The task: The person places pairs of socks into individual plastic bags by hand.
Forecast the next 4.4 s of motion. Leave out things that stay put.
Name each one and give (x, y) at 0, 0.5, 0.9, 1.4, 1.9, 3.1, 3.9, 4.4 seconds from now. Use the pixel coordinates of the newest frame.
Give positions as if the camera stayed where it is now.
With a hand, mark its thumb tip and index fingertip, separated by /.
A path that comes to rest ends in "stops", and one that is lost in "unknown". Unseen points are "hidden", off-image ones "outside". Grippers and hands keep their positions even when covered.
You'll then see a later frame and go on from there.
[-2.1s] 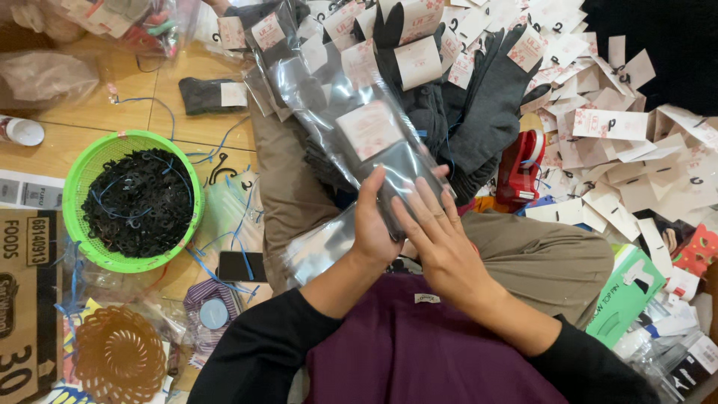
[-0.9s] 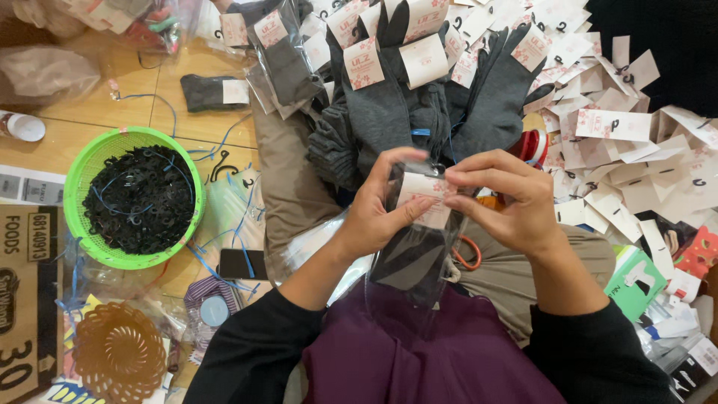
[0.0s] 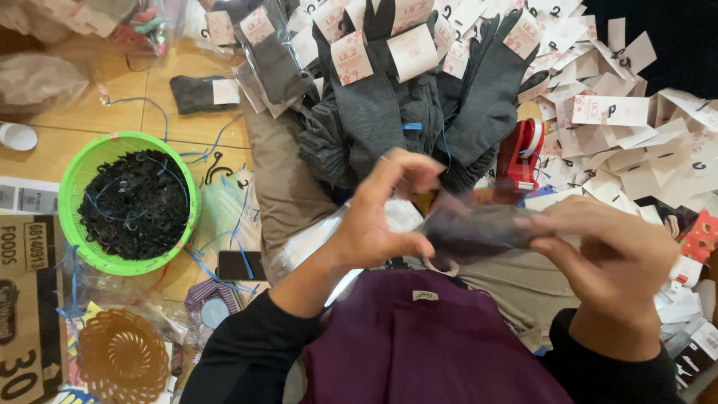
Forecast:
dark grey sock pair with label: (477, 230) (437, 263) (437, 264) (438, 265) (332, 70) hidden hidden hidden
clear plastic bag: (473, 224) (439, 244) (439, 244) (439, 240) (338, 64) hidden hidden hidden
dark grey sock pair with label: hidden hidden hidden hidden (485, 110) (478, 119) (422, 217) (407, 220)
clear plastic bag: hidden hidden hidden hidden hidden (345, 245) (334, 134) (397, 142)
left hand: (431, 238)/(435, 184) (412, 198)/(430, 197) (405, 209)/(426, 207) (429, 228)/(429, 211) (334, 84)/(286, 25) (324, 230)/(310, 238) (301, 120)/(315, 129) (366, 165)/(402, 124)
right hand: (534, 236)/(531, 221) (518, 169)/(521, 166) (532, 185)/(531, 187) (494, 190)/(492, 194) (462, 167)/(478, 163) (488, 123)/(500, 114) (449, 231)/(437, 205) (435, 222)/(431, 187)

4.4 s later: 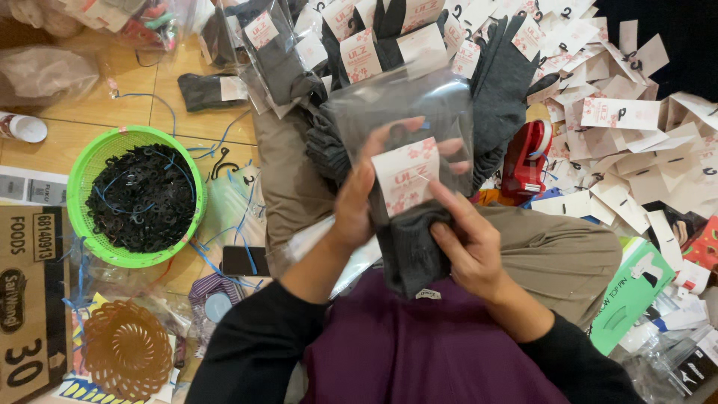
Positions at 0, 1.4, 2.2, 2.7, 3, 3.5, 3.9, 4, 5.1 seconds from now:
dark grey sock pair with label: (412, 219) (421, 159) (427, 248) (450, 179) (488, 226) (440, 260) (440, 256) (441, 257) (348, 37)
clear plastic bag: (404, 140) (433, 193) (421, 261) (446, 202) (482, 226) (441, 243) (442, 240) (443, 240) (351, 37)
left hand: (372, 162)/(409, 122) (382, 138)/(395, 140) (451, 207)/(447, 176) (446, 229)/(446, 204) (447, 237)/(446, 183) (412, 201)/(432, 202) (412, 210)/(435, 207) (415, 210)/(436, 208) (354, 56)/(337, 27)
right hand: (440, 222)/(437, 186) (465, 264)/(468, 268) (463, 181)/(464, 178) (493, 224)/(502, 181) (524, 246)/(530, 220) (516, 179)/(516, 172) (537, 192)/(537, 197) (535, 195)/(535, 200) (472, 154)/(487, 115)

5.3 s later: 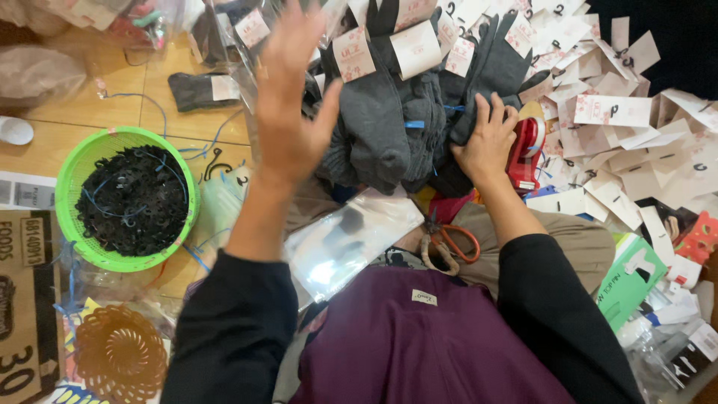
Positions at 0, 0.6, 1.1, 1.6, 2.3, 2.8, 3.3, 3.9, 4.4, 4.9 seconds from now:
dark grey sock pair with label: (488, 95) (476, 142) (473, 147) (475, 158) (489, 178) (428, 223) (390, 168) (393, 158) (397, 188) (475, 202)
clear plastic bag: hidden (357, 240) (351, 247) (357, 243) (351, 131) (370, 131) (368, 128) (374, 129) (394, 211) (467, 211)
stack of grey labelled socks: (487, 90) (471, 130) (484, 131) stops
left hand: (334, 75)/(318, 35) (336, 234)/(329, 216) (335, 223)/(324, 220) (354, 247)/(355, 238) (317, 142)/(324, 128) (370, 156)/(371, 141) (357, 165)/(383, 128) (386, 182)/(423, 166) (381, 159)/(384, 146) (445, 248)/(444, 232)
right hand: (457, 140)/(478, 97) (451, 202)/(462, 178) (479, 161)/(479, 155) (480, 145)/(488, 148) (501, 175)/(547, 136) (450, 236)/(447, 202) (413, 241)/(403, 204) (426, 249)/(404, 225) (406, 319)/(400, 314) (524, 139)/(522, 135)

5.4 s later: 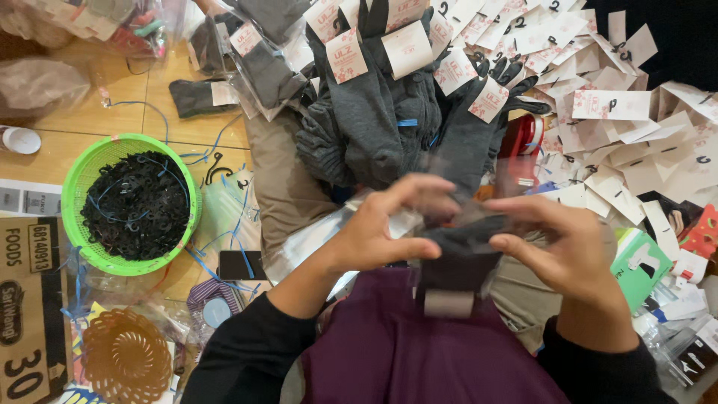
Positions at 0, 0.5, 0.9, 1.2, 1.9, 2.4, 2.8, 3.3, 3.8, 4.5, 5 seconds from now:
dark grey sock pair with label: (458, 264) (439, 266) (438, 266) (440, 264) (412, 82) hidden hidden hidden hidden hidden hidden
clear plastic bag: (460, 241) (441, 244) (440, 244) (441, 242) (412, 82) hidden hidden hidden hidden hidden hidden
clear plastic bag: hidden hidden hidden hidden hidden (358, 238) (349, 245) (350, 242) (319, 146) (336, 143) (352, 133)
dark grey sock pair with label: hidden hidden hidden hidden (483, 133) (473, 137) (467, 147) (463, 150) (461, 158) stops
left hand: (432, 244)/(444, 195) (409, 204)/(431, 207) (404, 200)/(428, 206) (423, 203)/(432, 208) (383, 126)/(400, 109) (346, 208)/(343, 203) (331, 216)/(324, 216) (358, 261)/(353, 252) (285, 178)/(321, 161) (322, 144)/(327, 145) (343, 155)/(352, 153)
right hand: (495, 236)/(497, 204) (506, 178)/(500, 173) (529, 174)/(531, 176) (525, 203)/(536, 196) (455, 210)/(463, 207) (464, 173)/(463, 166) (472, 167)/(460, 167) (451, 182)/(447, 174) (474, 168)/(470, 168) (482, 147)/(500, 141) (469, 153)/(493, 140)

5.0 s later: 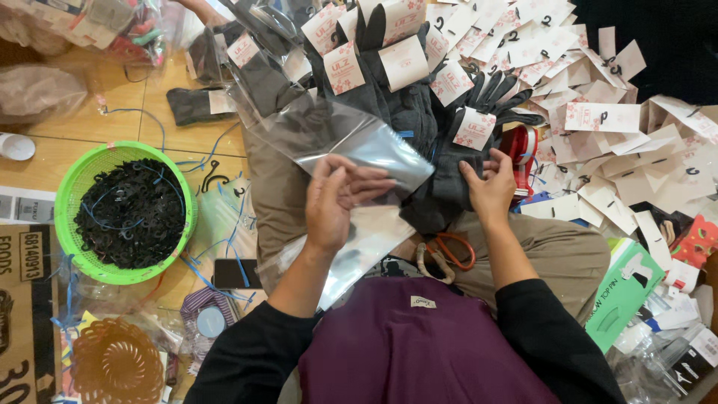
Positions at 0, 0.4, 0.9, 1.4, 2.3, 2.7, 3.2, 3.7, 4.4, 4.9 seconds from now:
dark grey sock pair with label: hidden hidden (462, 146) (462, 146) (455, 165) (454, 163) (458, 191) (378, 217) (359, 172) (361, 172)
clear plastic bag: (348, 146) (349, 153) (335, 142) (339, 145) (339, 149) (351, 149) (333, 147) (382, 126) (337, 115) (358, 117)
dark grey sock pair with label: (454, 168) (455, 168) (439, 188) (414, 221) hidden hidden (399, 235) hidden hidden hidden
left hand: (339, 167)/(348, 165) (347, 161)/(358, 154) (297, 139)/(306, 143) (299, 144)/(308, 148) (327, 159)/(331, 159) (344, 162)/(352, 158) (297, 145)/(307, 150) (382, 187)/(420, 153) (350, 158)/(389, 128) (373, 180)/(413, 168)
right hand: (463, 164)/(487, 151) (464, 164)/(493, 147) (470, 167)/(475, 157) (431, 240)/(412, 220) (474, 162)/(474, 169) (462, 169)/(484, 164) (480, 201)/(490, 175) (404, 205)/(421, 166) (393, 222)/(372, 188) (411, 224)/(383, 192)

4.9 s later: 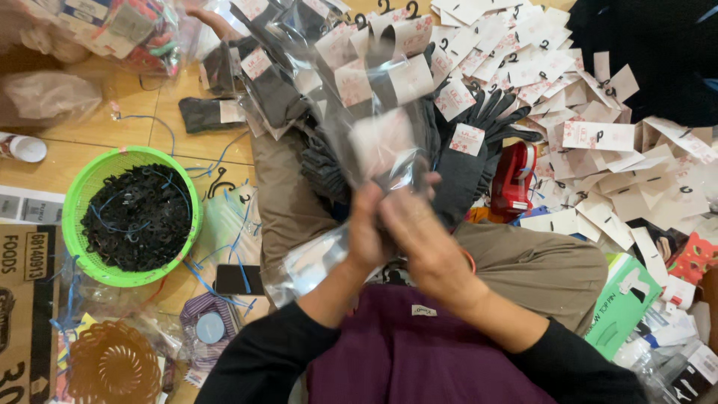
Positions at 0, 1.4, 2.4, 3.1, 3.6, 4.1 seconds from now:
dark grey sock pair with label: (390, 168) (404, 219) (431, 233) (529, 199) (532, 215) (543, 195)
clear plastic bag: (370, 129) (393, 228) (418, 270) (495, 209) (450, 265) (449, 257)
left hand: (382, 189)/(420, 180) (386, 172)/(389, 170) (454, 235)/(447, 205) (462, 222)/(456, 174) (415, 221)/(437, 223) (417, 219)/(435, 219)
right hand: (418, 232)/(392, 200) (402, 331)/(404, 324) (454, 213)/(461, 209) (545, 234)/(545, 229) (516, 196)/(516, 190) (522, 219)/(521, 225)

